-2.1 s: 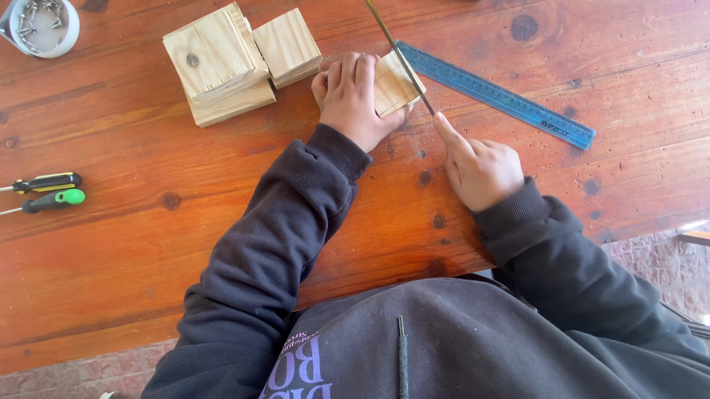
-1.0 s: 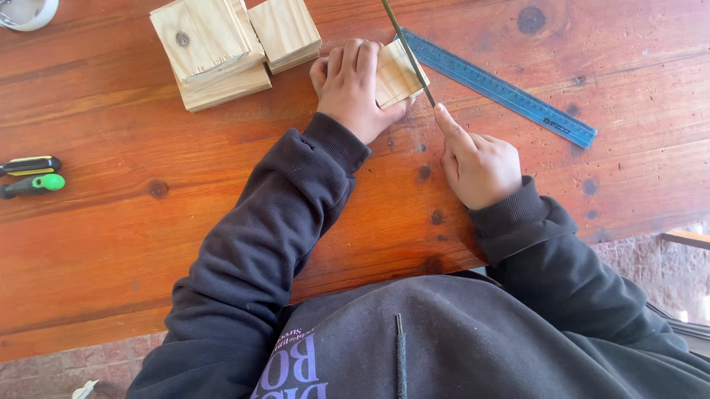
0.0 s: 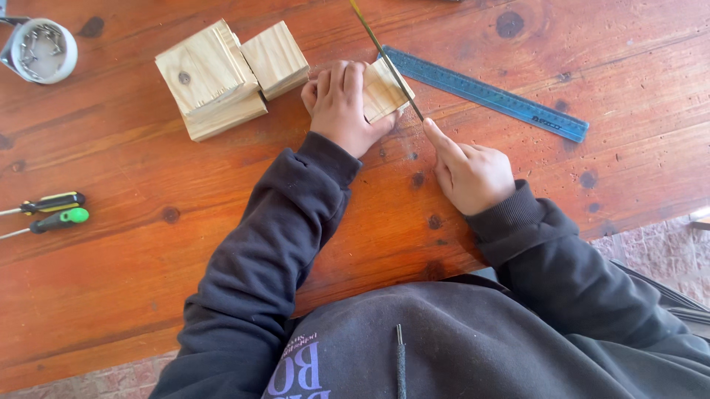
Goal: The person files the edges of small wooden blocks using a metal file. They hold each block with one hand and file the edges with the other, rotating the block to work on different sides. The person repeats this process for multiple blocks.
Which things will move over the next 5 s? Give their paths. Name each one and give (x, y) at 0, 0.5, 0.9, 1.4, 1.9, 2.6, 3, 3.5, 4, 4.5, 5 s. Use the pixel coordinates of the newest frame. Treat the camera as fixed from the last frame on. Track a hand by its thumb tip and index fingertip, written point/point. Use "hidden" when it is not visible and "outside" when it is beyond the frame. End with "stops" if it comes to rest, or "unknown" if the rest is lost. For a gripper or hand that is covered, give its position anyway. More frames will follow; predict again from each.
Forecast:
thin metal saw blade with yellow end: (394, 70) (392, 71) (381, 54) (380, 54) (380, 51) (382, 54) (413, 44) (428, 43) (382, 58) (371, 59) (369, 63)
left hand: (397, 116)/(364, 78) (396, 117)/(363, 75) (399, 115)/(363, 76) (398, 116)/(362, 72) (397, 116)/(363, 71) (398, 116)/(363, 71) (396, 120)/(366, 52) (353, 84)/(384, 58) (392, 116)/(352, 69) (395, 116)/(353, 72) (398, 113)/(352, 73)
right hand: (446, 159)/(430, 122) (447, 157)/(429, 121) (432, 139)/(416, 101) (434, 138)/(417, 103) (431, 135)/(416, 100) (432, 128)/(413, 93) (448, 110)/(439, 73) (456, 107)/(451, 67) (434, 132)/(417, 95) (426, 129)/(406, 99) (427, 129)/(407, 100)

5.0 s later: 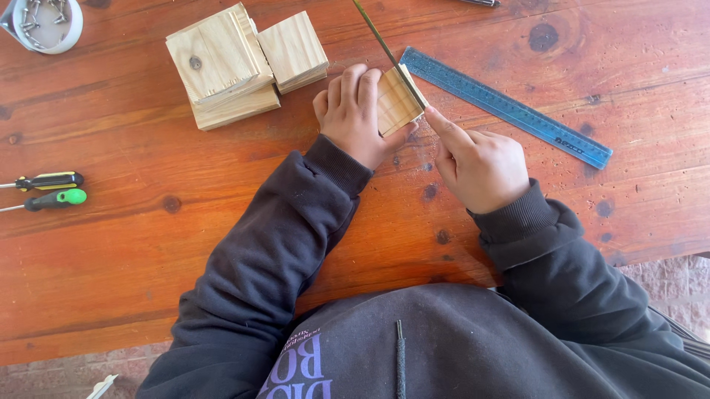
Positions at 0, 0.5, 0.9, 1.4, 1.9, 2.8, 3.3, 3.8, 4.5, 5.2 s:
thin metal saw blade with yellow end: (396, 67) (392, 62) (378, 43) (368, 31) (365, 25) (379, 44) (384, 51) (387, 52) (377, 37) (384, 47)
left hand: (420, 122)/(377, 75) (417, 122)/(377, 76) (403, 126)/(375, 75) (404, 124)/(375, 73) (404, 126)/(374, 73) (409, 126)/(376, 74) (411, 127)/(378, 72) (413, 125)/(377, 74) (401, 133)/(377, 78) (407, 131)/(377, 79)
right hand: (449, 142)/(431, 109) (446, 136)/(428, 104) (420, 109)/(408, 72) (411, 92)/(399, 60) (409, 94)/(397, 58) (425, 103)/(409, 75) (431, 112)/(415, 84) (437, 128)/(422, 97) (421, 112)/(404, 74) (433, 127)/(413, 86)

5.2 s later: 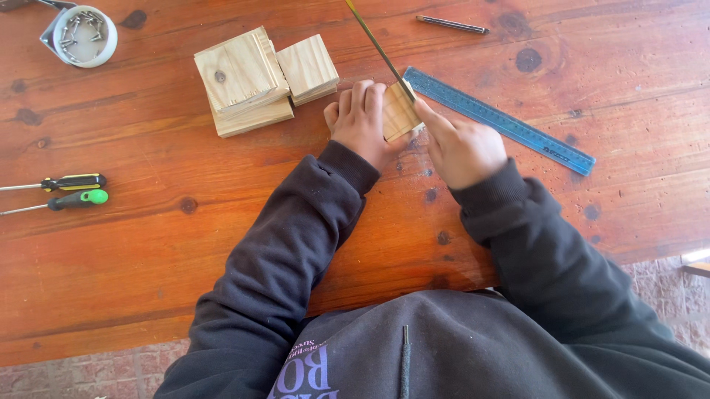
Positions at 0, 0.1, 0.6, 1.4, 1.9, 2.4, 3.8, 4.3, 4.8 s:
thin metal saw blade with yellow end: (389, 65) (398, 75) (393, 68) (403, 81) (408, 90) (388, 62) (426, 59) (405, 73) (405, 73)
small square wooden block with pencil lines: (397, 111) (400, 110) (398, 110) (401, 110) (401, 111) (398, 112) (388, 88) stops
left hand: (409, 140)/(383, 94) (410, 138)/(383, 93) (418, 132)/(383, 89) (415, 134)/(385, 91) (414, 134)/(383, 90) (407, 143)/(383, 93) (398, 117)/(382, 52) (393, 118)/(374, 52) (396, 119)/(376, 52)
right hand: (434, 137)/(416, 99) (447, 157)/(430, 123) (439, 140)/(424, 106) (452, 158)/(436, 125) (463, 174)/(447, 142) (432, 132)/(415, 99) (461, 109)/(426, 103) (447, 94)/(445, 125) (441, 116)/(446, 50)

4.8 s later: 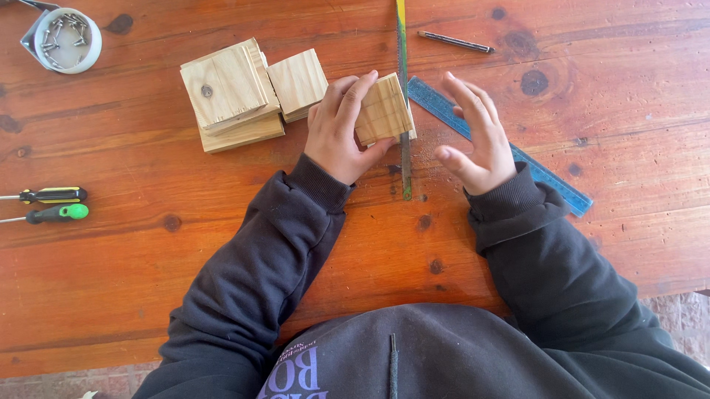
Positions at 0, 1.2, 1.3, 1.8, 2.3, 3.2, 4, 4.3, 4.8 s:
thin metal saw blade with yellow end: (404, 98) (404, 98) (404, 98) (458, 104) (411, 101) (389, 78) (368, 185) (380, 198) (359, 211)
small square wooden block with pencil lines: (380, 110) (377, 107) (371, 105) (359, 100) (385, 118) (386, 122) (343, 209) (343, 255) (360, 236)
left hand: (393, 143)/(373, 75) (387, 136)/(363, 72) (387, 131)/(356, 71) (380, 127)/(342, 72) (402, 147)/(374, 89) (403, 150)/(376, 98) (374, 232)/(323, 184) (350, 266)/(317, 220) (328, 232)/(317, 208)
right hand: (438, 151)/(448, 78) (430, 76)/(420, 56) (419, 82)/(394, 67) (474, 79)/(468, 76) (441, 151)/(435, 98) (432, 152)/(414, 104) (429, 207)/(400, 188) (431, 209)/(426, 205) (413, 217)/(407, 212)

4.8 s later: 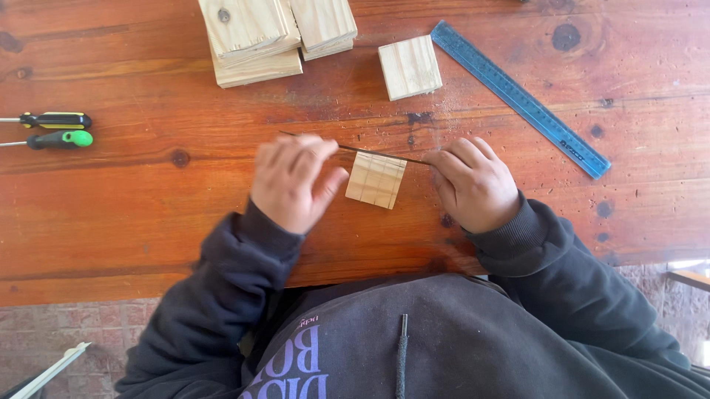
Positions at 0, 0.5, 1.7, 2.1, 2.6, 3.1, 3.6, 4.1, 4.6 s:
left hand: (344, 172)/(335, 146) (338, 143)/(336, 145) (362, 221)/(369, 130) (360, 211)/(373, 146) (359, 212)/(369, 150) stops
right hand: (432, 164)/(425, 159) (431, 173)/(426, 172) (426, 178)/(403, 165) (420, 179)/(403, 166) (411, 175)/(387, 162) (435, 185)/(409, 171) (427, 179)/(402, 165) (420, 176)/(396, 165) (423, 172)/(396, 162)

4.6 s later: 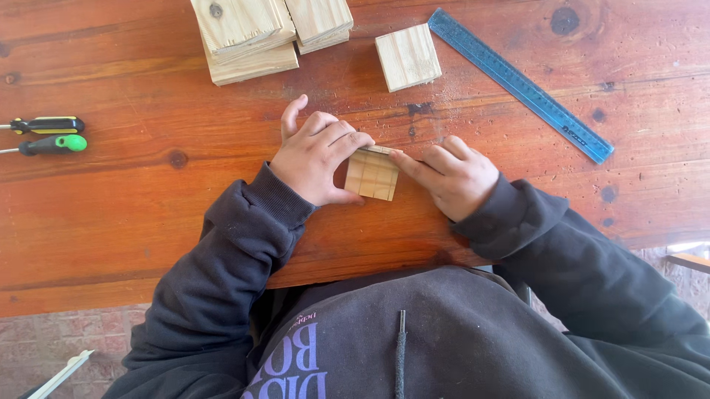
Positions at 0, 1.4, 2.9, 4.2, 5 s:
thin metal saw blade with yellow end: (373, 151) (380, 152) (398, 151) (363, 151) (386, 98)
small square wooden block with pencil lines: (373, 173) (371, 173) (366, 169) (366, 169) (389, 136)
left hand: (362, 205)/(366, 142) (361, 204)/(370, 142) (357, 191)/(353, 126) (322, 135)/(315, 123) (390, 166)/(393, 128)
right hand: (425, 164)/(397, 155) (432, 164)/(401, 157) (455, 162)/(448, 152) (440, 191)/(426, 181) (445, 189)/(425, 157)

